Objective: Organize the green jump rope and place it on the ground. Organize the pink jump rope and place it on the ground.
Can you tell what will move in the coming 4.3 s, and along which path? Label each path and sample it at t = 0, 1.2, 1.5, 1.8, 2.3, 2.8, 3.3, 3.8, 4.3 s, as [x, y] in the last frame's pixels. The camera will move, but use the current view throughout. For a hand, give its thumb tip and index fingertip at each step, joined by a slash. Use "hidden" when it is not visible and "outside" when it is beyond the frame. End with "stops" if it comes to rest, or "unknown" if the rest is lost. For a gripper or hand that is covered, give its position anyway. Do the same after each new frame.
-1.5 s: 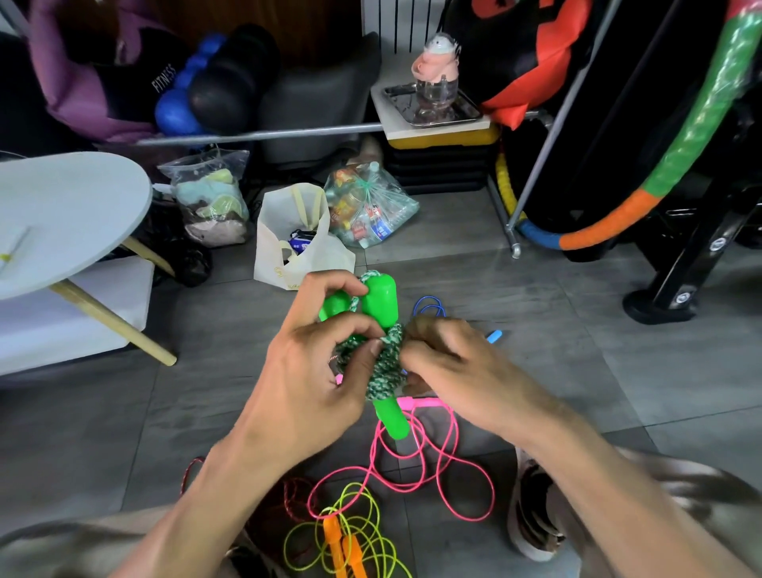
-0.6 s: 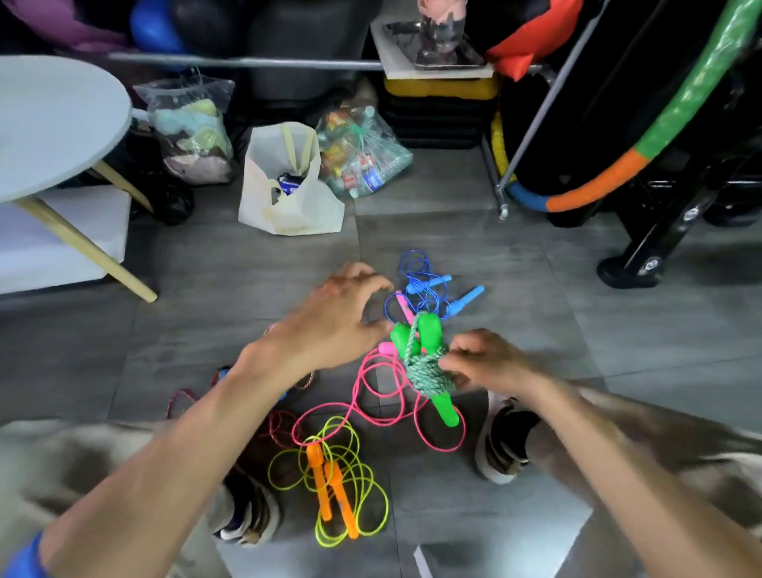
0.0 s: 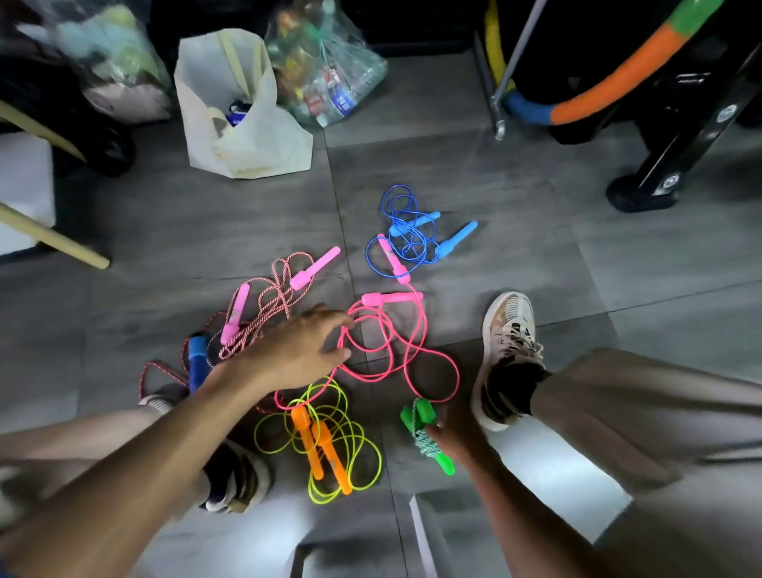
green jump rope: [426, 439] [416, 414] stops
bright pink jump rope: [391, 331] [340, 266] [203, 71] hidden hidden hidden hidden hidden hidden
left hand: [349, 351]/[354, 319] [363, 282]/[352, 256] [362, 167]/[341, 133] [375, 43]/outside outside [350, 198]/[354, 193] [294, 142]/[303, 192] [290, 125]/[299, 182] [300, 142]/[302, 189]
right hand: [422, 422]/[434, 429] [354, 258]/[367, 263] [313, 111]/[339, 127] outside [378, 257]/[389, 276] outside [502, 1]/[506, 35] [352, 110]/[335, 111] [346, 158]/[304, 92]

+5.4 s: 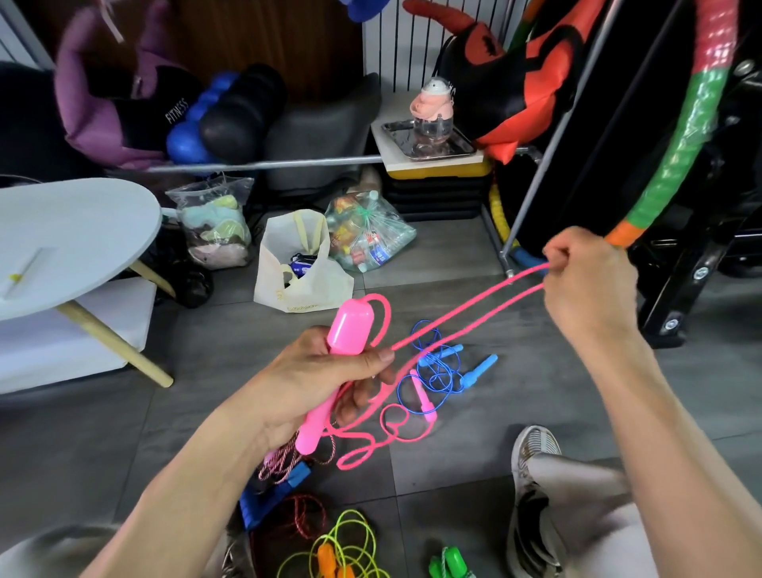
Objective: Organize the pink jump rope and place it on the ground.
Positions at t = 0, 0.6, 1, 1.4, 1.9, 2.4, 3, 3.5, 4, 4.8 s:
bright pink jump rope: [355, 375] [352, 364] [348, 377] [347, 368] [352, 366] [351, 366] [360, 385] [348, 386] [356, 396] [393, 388]
left hand: [393, 358]/[392, 378] [396, 358]/[394, 378] [384, 340]/[389, 361] [388, 342]/[388, 363] [407, 346]/[401, 366] [393, 338]/[392, 362] [381, 339]/[379, 365] [395, 350]/[393, 367] [359, 300]/[372, 313] [441, 366]/[433, 387]
right hand: [561, 269]/[544, 261] [492, 265]/[486, 262] [434, 332]/[408, 301] [462, 275]/[458, 270] [401, 356]/[392, 340] [472, 291]/[468, 252] [560, 252]/[544, 234] [488, 270]/[480, 260] [357, 393]/[351, 384] [400, 316]/[395, 325]

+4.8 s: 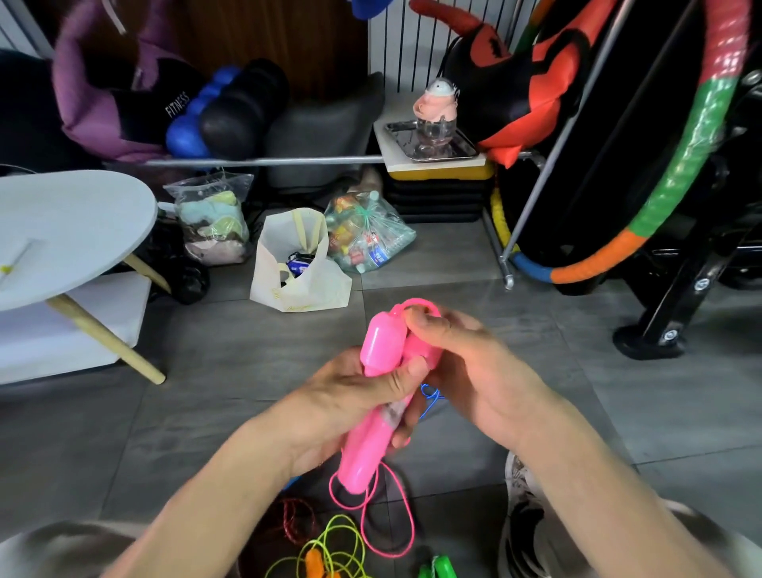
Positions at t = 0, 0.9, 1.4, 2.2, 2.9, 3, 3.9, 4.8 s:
bright pink jump rope: [383, 399] [403, 340] [388, 324] [356, 316] [439, 418] [461, 429] [347, 304] [354, 314]
left hand: [434, 378]/[425, 398] [415, 358]/[425, 385] [400, 332]/[393, 324] [366, 320]/[360, 336] [427, 441]/[420, 428] [441, 457]/[439, 445] [358, 327]/[359, 317] [362, 331]/[361, 333]
right hand: [393, 325]/[388, 332] [436, 277]/[421, 324] [418, 333]/[407, 294] [410, 338]/[415, 353] [440, 374]/[453, 372] [447, 372]/[458, 380] [395, 298]/[378, 326] [401, 366]/[381, 334]

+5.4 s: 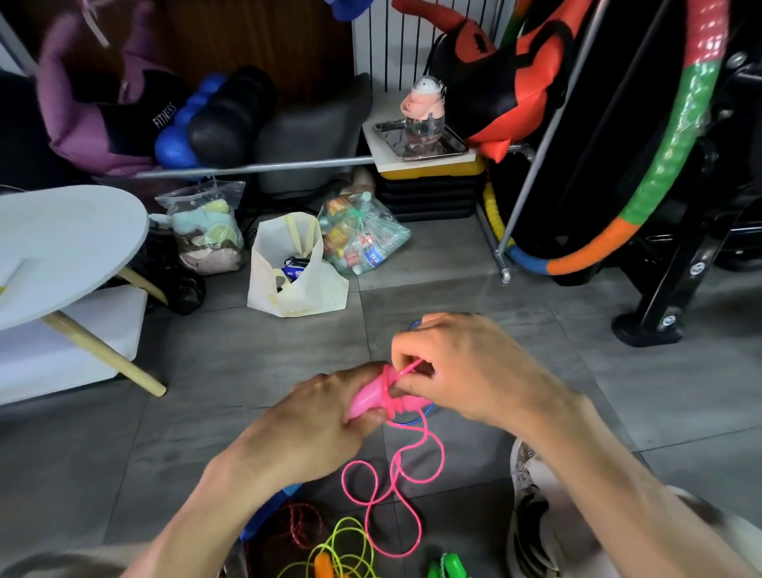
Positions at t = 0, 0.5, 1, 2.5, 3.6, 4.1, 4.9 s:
bright pink jump rope: [391, 396] [399, 395] [387, 375] [350, 313] [429, 430] [375, 319] [379, 372]
left hand: [390, 405]/[401, 377] [398, 412]/[394, 417] [400, 400]/[386, 424] [341, 341]/[356, 362] [424, 456]/[385, 449] [384, 386]/[374, 366] [345, 393]/[359, 375]
right hand: [383, 380]/[399, 367] [382, 381]/[402, 355] [392, 362]/[381, 344] [389, 323]/[383, 348] [402, 398]/[415, 389] [385, 343]/[391, 350] [401, 383]/[411, 394]

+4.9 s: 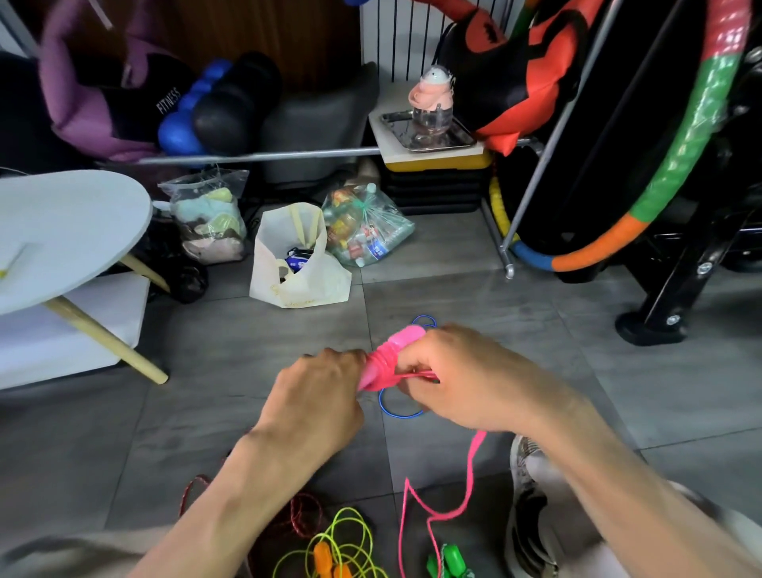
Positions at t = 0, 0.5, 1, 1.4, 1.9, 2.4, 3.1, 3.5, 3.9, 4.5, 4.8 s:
bright pink jump rope: [385, 364] [449, 412] [398, 330] [348, 298] [370, 321] [394, 349] [439, 415] [464, 398] [358, 291] [367, 322] [411, 385]
left hand: [350, 384]/[364, 366] [445, 437]/[413, 425] [399, 382]/[371, 413] [360, 341]/[342, 377] [354, 371]/[351, 343] [365, 373]/[350, 355] [391, 399]/[393, 384] [414, 422]/[414, 393] [371, 363]/[355, 320] [322, 358]/[322, 347] [374, 384]/[369, 375]
right hand: [408, 376]/[417, 386] [398, 360]/[442, 388] [380, 352]/[402, 354] [369, 343]/[356, 344] [370, 377]/[367, 396] [404, 412]/[401, 417] [381, 381]/[423, 384] [388, 360]/[430, 384] [357, 337]/[365, 363] [379, 375]/[399, 390] [399, 373]/[416, 360]

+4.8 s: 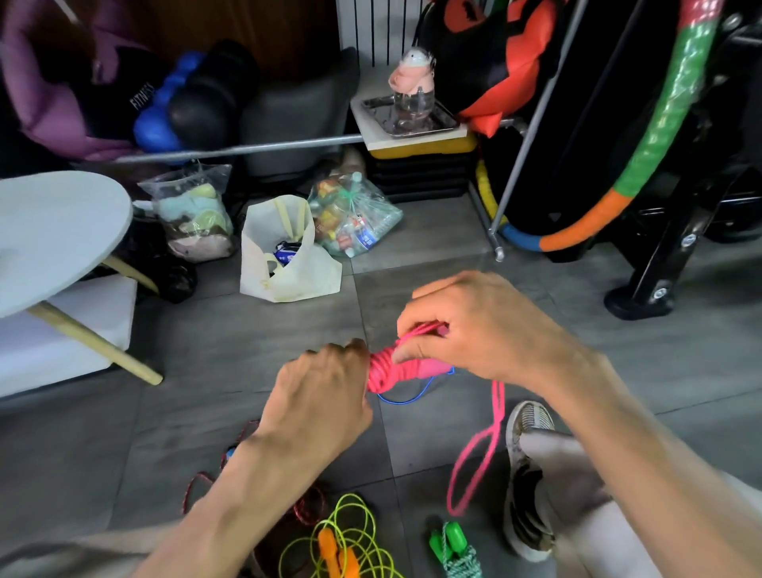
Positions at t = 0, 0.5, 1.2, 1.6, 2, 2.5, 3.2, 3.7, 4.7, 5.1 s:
bright pink jump rope: [399, 367] [451, 388] [348, 296] [341, 296] [375, 333] [425, 414] [388, 296] [359, 295] [372, 298] [369, 322]
left hand: [363, 369]/[357, 360] [391, 393]/[395, 387] [331, 354]/[321, 361] [321, 352]/[314, 356] [341, 356]/[339, 346] [371, 397]/[385, 384] [356, 345]/[351, 313] [338, 339]/[318, 310] [345, 363]/[336, 305] [404, 394]/[406, 345]
right hand: [385, 355]/[402, 342] [412, 353]/[417, 346] [379, 328]/[374, 344] [372, 333]/[369, 339] [388, 370]/[392, 372] [404, 410]/[443, 380] [363, 316]/[377, 324] [326, 323]/[336, 343] [348, 315]/[367, 344] [365, 321]/[365, 345]

